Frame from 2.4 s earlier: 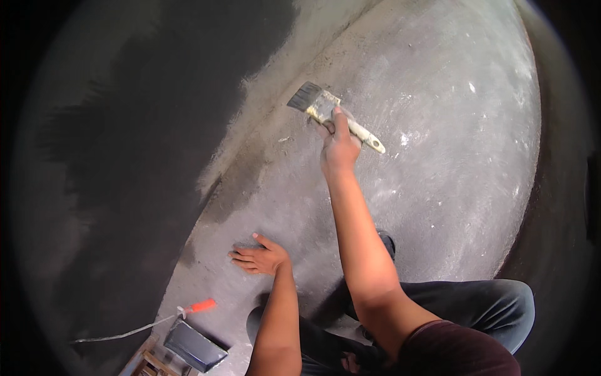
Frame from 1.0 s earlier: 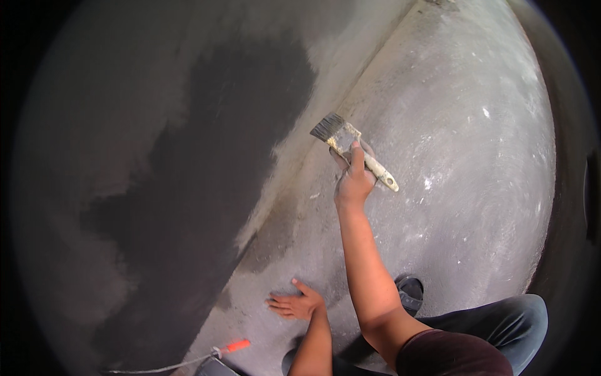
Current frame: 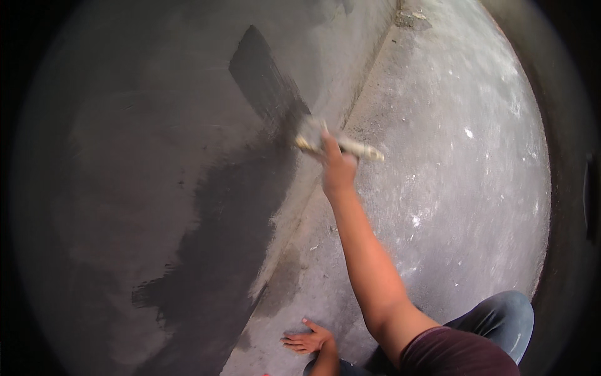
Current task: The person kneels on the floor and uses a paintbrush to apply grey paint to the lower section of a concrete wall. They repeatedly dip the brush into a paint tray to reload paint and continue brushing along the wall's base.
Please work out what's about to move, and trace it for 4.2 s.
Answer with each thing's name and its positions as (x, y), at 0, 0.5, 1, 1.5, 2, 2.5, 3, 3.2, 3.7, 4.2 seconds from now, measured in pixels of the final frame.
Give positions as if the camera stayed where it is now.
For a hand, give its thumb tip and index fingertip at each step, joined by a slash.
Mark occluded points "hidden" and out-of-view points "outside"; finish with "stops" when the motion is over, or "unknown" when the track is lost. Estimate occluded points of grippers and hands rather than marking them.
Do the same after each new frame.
paintbrush with cream handle: (327, 140) (280, 7) (296, 50) (348, 132) (330, 23) outside (348, 76) outside (350, 113) (354, 92)
right hand: (334, 132)/(330, 129) (281, 8)/(270, 12) (288, 28)/(294, 40) (336, 110)/(341, 114) (332, 9)/(339, 15) outside (342, 58)/(359, 62) outside (350, 94)/(354, 101) (348, 82)/(354, 86)

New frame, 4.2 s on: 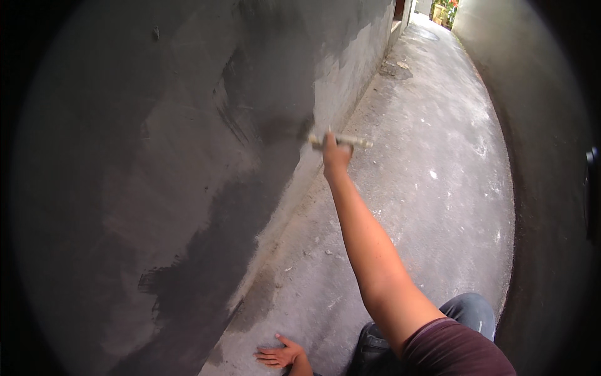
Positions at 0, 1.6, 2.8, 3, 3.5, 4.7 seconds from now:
paintbrush with cream handle: (329, 139) (275, 194) (236, 212) (247, 237) (249, 254) (224, 36)
right hand: (324, 130)/(329, 134) (276, 187)/(276, 188) (232, 210)/(235, 202) (233, 229)/(236, 222) (238, 246)/(241, 242) (220, 38)/(235, 48)

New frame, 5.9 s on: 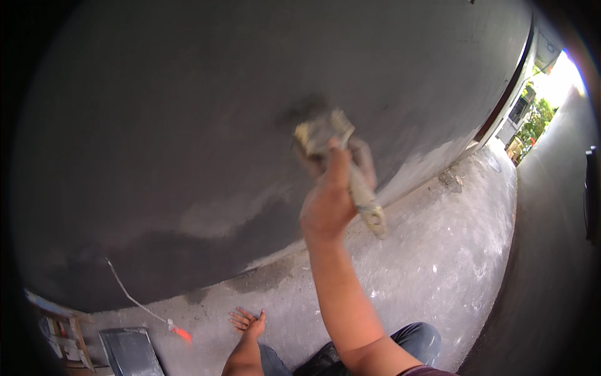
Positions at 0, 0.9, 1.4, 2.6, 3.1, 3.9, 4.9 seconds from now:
paintbrush with cream handle: (338, 155) (294, 226) (285, 149) (262, 263) (218, 211) (227, 225) (248, 259)
right hand: (334, 146)/(326, 147) (291, 220)/(291, 220) (257, 169)/(257, 171) (255, 258)/(259, 260) (205, 208)/(216, 202) (220, 223)/(228, 220) (245, 253)/(248, 251)

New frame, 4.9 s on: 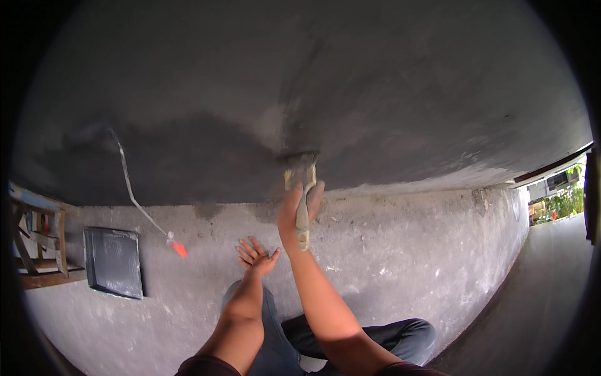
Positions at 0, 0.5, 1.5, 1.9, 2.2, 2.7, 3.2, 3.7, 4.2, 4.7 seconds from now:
paintbrush with cream handle: (301, 192) (309, 197) (295, 182) (342, 197) (286, 204) (336, 188) (306, 146) (278, 176) (289, 162) (280, 159)
right hand: (302, 183)/(303, 181) (297, 189)/(307, 191) (281, 186)/(297, 180) (326, 186)/(335, 189) (288, 191)/(294, 197) (306, 177)/(314, 179) (308, 157)/(305, 130) (283, 181)/(271, 159) (292, 168)/(282, 148) (274, 151)/(267, 126)

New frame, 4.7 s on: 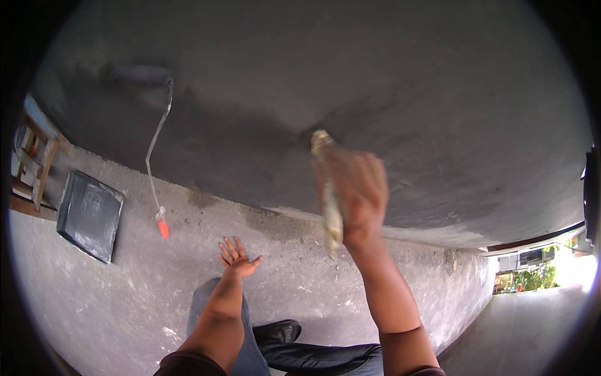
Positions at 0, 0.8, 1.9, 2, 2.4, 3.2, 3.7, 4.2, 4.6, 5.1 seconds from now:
paintbrush with cream handle: (326, 177) (335, 198) (399, 181) (347, 188) (316, 195) (335, 240) (439, 347) (405, 369) (413, 345) (442, 281)
right hand: (321, 168)/(326, 146) (331, 182)/(344, 164) (369, 175)/(382, 164) (344, 197)/(345, 185) (315, 200)/(314, 181) (333, 238)/(339, 226) (439, 346)/(445, 344) (411, 370)/(408, 363) (422, 345)/(417, 338) (452, 283)/(445, 274)

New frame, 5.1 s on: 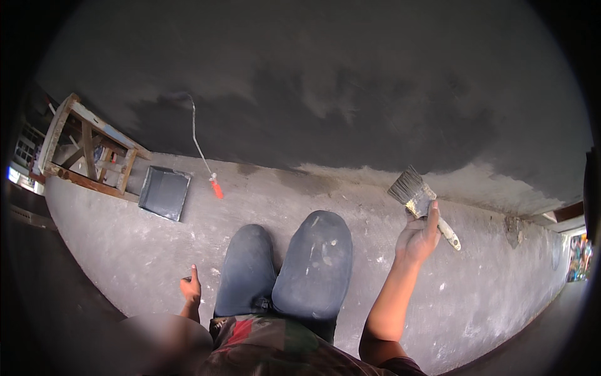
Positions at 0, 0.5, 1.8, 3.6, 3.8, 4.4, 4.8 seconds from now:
paintbrush with cream handle: (424, 205) (315, 185) (154, 227) (150, 239) (155, 236) (153, 243) (163, 229)
left hand: (194, 267)/(193, 283) (186, 227)/(206, 235) (148, 220)/(154, 220) (151, 229)/(153, 235) (156, 227)/(159, 232) (156, 232)/(158, 239) (165, 220)/(167, 226)
right hand: (437, 207)/(429, 198) (313, 194)/(312, 185) (395, 207)/(404, 199) (418, 211)/(428, 213) (305, 216)/(305, 198) (377, 207)/(382, 193) (350, 213)/(355, 198)

